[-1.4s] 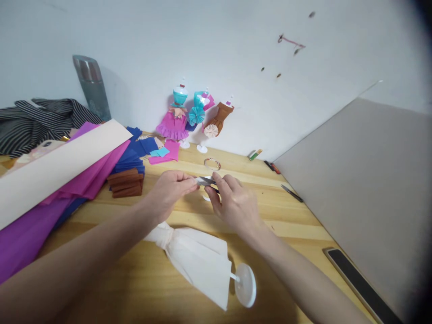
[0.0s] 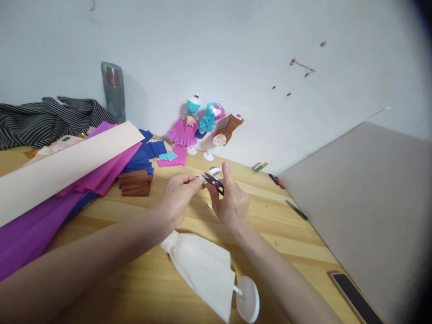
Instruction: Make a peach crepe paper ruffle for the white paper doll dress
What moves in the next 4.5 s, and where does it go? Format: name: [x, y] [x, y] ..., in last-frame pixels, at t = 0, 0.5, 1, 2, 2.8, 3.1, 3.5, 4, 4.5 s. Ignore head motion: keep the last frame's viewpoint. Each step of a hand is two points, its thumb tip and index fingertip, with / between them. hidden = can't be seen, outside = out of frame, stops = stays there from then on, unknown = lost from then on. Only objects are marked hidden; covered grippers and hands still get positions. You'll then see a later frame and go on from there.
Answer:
white tape roll: [213, 171] [206, 175] [196, 195] [180, 213] stops
blue thread snips: [215, 184] [209, 187] [211, 224] [216, 218] stops
left hand: [204, 180]/[205, 184] [203, 179]/[201, 186] [195, 197]/[189, 198] [198, 201]/[194, 204] [181, 182]/[170, 187] [154, 233]/[155, 229] [154, 233]/[155, 241] [155, 240]/[157, 253] [159, 240]/[161, 239]
right hand: [211, 182]/[227, 164] [210, 189]/[216, 170] [213, 230]/[207, 217] [200, 201]/[204, 206] [196, 216]/[202, 226] [187, 219]/[188, 231] [183, 218]/[182, 233] [177, 222]/[177, 237] [177, 230]/[174, 230]

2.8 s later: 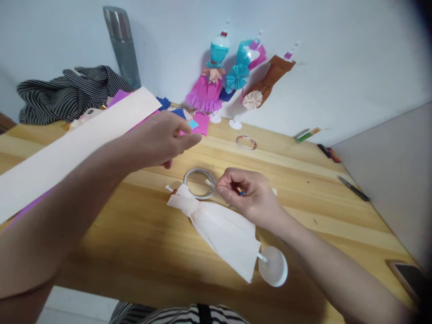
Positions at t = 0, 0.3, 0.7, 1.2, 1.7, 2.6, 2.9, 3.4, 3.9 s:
mini mannequin in white paper dress: [219, 229] [219, 228] [218, 225] [217, 224] [216, 223] [216, 231] [215, 222] [212, 225] [212, 221]
left hand: [200, 146]/[187, 153] [174, 198]/[175, 195] [174, 198]/[175, 205] [175, 204]/[178, 215] [179, 205]/[180, 203] [178, 201]/[178, 208] [175, 190]/[180, 190] [179, 191]/[178, 199] [176, 191]/[177, 200]
right hand: [217, 184]/[224, 194] [207, 187]/[208, 199] [203, 186]/[202, 200] [196, 190]/[197, 203] [196, 197]/[194, 196] [196, 203]/[197, 207] [200, 192]/[195, 196] [193, 196]/[190, 201] [200, 179]/[197, 177]

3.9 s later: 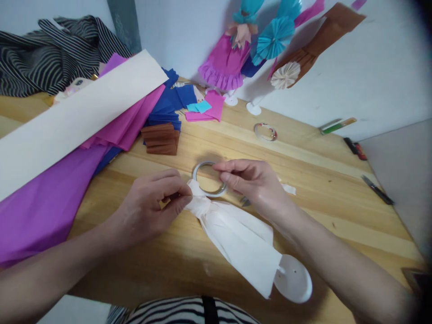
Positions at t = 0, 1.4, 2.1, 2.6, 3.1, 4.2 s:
mini mannequin in white paper dress: [234, 236] [235, 247] [234, 247] [235, 247] [235, 248] [236, 251]
left hand: [186, 192]/[187, 203] [191, 194]/[193, 204] [189, 196]/[190, 205] [187, 195]/[188, 208] [175, 193]/[176, 201] [189, 203]/[190, 209]
right hand: [216, 178]/[211, 173] [207, 207]/[203, 205] [208, 200]/[208, 214] [209, 201]/[209, 216] [208, 203]/[206, 217] [205, 211]/[207, 219]

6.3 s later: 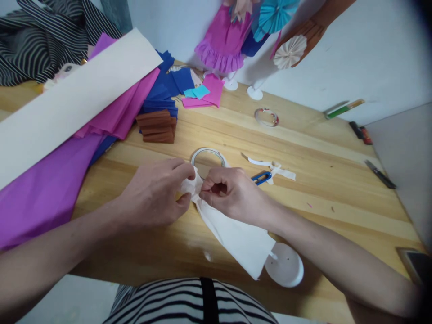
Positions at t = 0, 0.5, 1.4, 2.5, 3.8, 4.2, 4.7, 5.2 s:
mini mannequin in white paper dress: [233, 231] [232, 231] [232, 231] [235, 233] [227, 221] [225, 219] [230, 199] [208, 173]
left hand: [180, 188]/[190, 179] [182, 182]/[183, 189] [185, 180]/[186, 183] [188, 182]/[194, 171] [164, 149]/[172, 160] [151, 132]/[161, 148] [207, 227]/[220, 198] unknown
right hand: [204, 194]/[206, 200] [210, 191]/[205, 197] [212, 191]/[201, 196] [217, 195]/[202, 201] [274, 267]/[275, 270] [271, 249]/[276, 271] [221, 253]/[231, 247] [211, 213]/[204, 206]

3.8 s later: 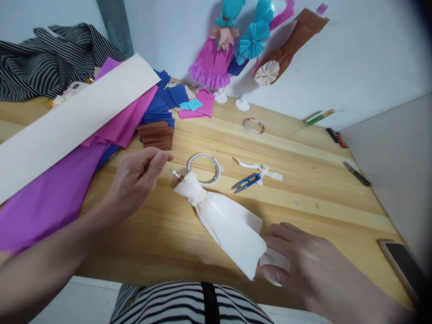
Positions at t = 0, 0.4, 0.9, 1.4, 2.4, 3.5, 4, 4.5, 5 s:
mini mannequin in white paper dress: [223, 221] [220, 218] [222, 195] [203, 175] [220, 188] hidden hidden hidden hidden
left hand: [165, 155]/[171, 164] [153, 141]/[161, 155] [203, 218]/[213, 194] unknown
right hand: [266, 259]/[267, 262] [262, 242]/[268, 263] [215, 241]/[225, 240] [207, 211]/[201, 206] unknown

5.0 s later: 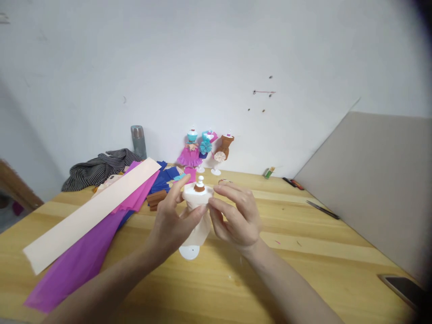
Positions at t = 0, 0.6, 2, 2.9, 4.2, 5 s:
left hand: [201, 205]/[191, 177] [198, 206]/[191, 177] [194, 205]/[192, 186] [195, 205]/[193, 182] stops
right hand: [214, 204]/[209, 204] [209, 206]/[205, 207] [219, 196]/[215, 185] [223, 193]/[218, 188] [220, 202]/[217, 187] [221, 196]/[213, 192]

